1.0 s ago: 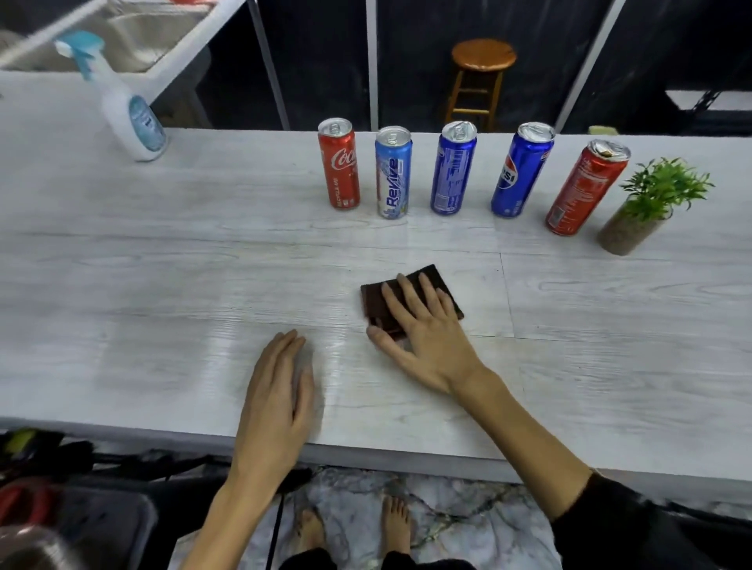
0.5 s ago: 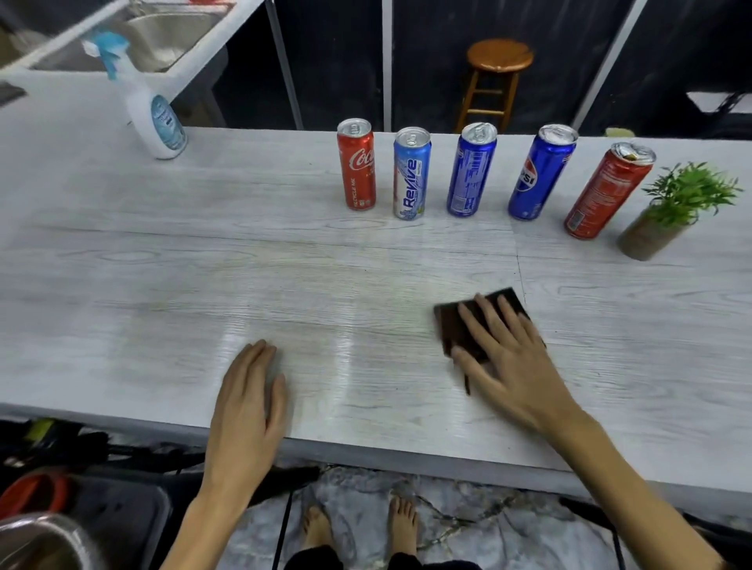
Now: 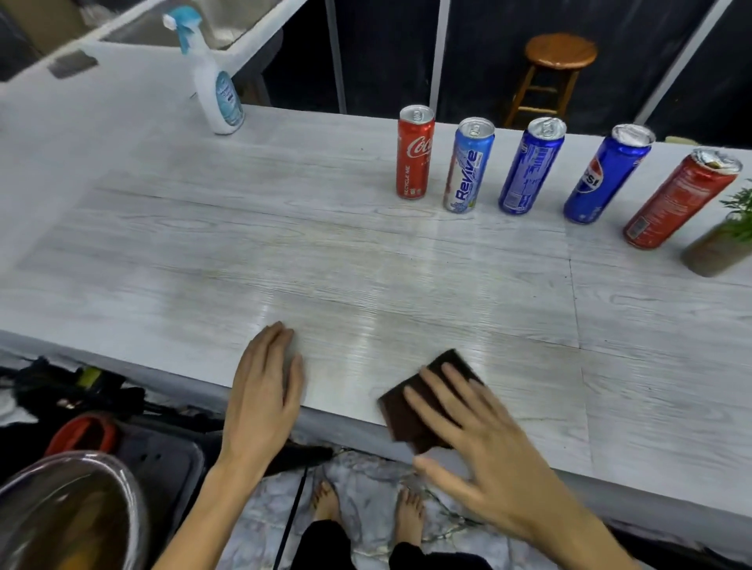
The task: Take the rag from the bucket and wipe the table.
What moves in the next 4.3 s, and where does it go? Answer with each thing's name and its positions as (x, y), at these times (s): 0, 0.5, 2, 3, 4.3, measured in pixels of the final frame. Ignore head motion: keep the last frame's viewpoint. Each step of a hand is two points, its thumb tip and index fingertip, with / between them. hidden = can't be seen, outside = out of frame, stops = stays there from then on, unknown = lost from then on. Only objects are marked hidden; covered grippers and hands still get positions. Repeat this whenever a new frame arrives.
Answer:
dark brown rag: (432, 402) (374, 368) (254, 342) (259, 237) (193, 253)
left hand: (297, 362)/(289, 335) (286, 365)/(277, 337) (165, 330)/(162, 306) (112, 322)/(118, 302) (91, 326)/(89, 302)
right hand: (418, 457)/(414, 386) (342, 419)/(349, 353) (214, 394)/(232, 332) (218, 256)/(250, 226) (150, 278)/(179, 244)

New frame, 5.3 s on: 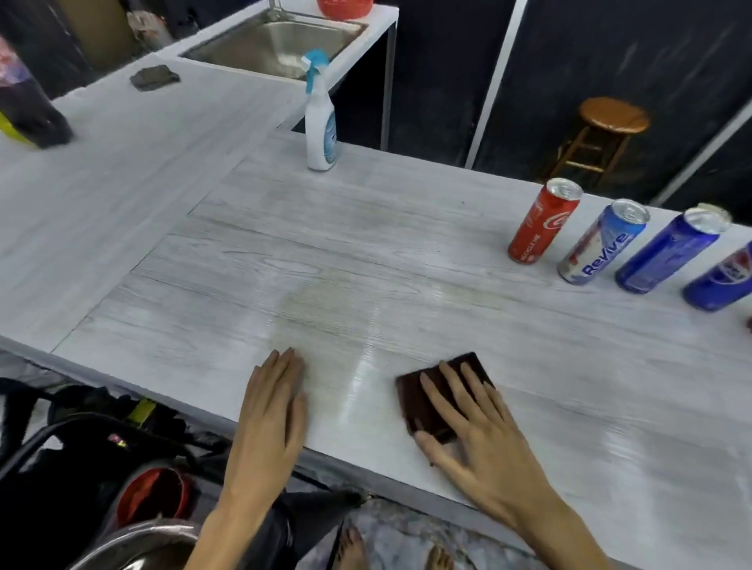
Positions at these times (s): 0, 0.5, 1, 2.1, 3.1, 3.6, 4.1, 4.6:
dark brown rag: (447, 396) (538, 462) (609, 508) (544, 373) (454, 465) (433, 497) outside outside
left hand: (301, 396)/(300, 361) (388, 409)/(382, 375) (469, 432)/(450, 389) (454, 441)/(437, 400) (422, 475)/(417, 518) (389, 489)/(399, 509) outside/(279, 552) outside
right hand: (421, 434)/(425, 374) (516, 514)/(512, 437) outside/(583, 483) (506, 402)/(510, 348) (471, 424)/(472, 414) (452, 456)/(450, 444) (327, 528)/(329, 528) outside

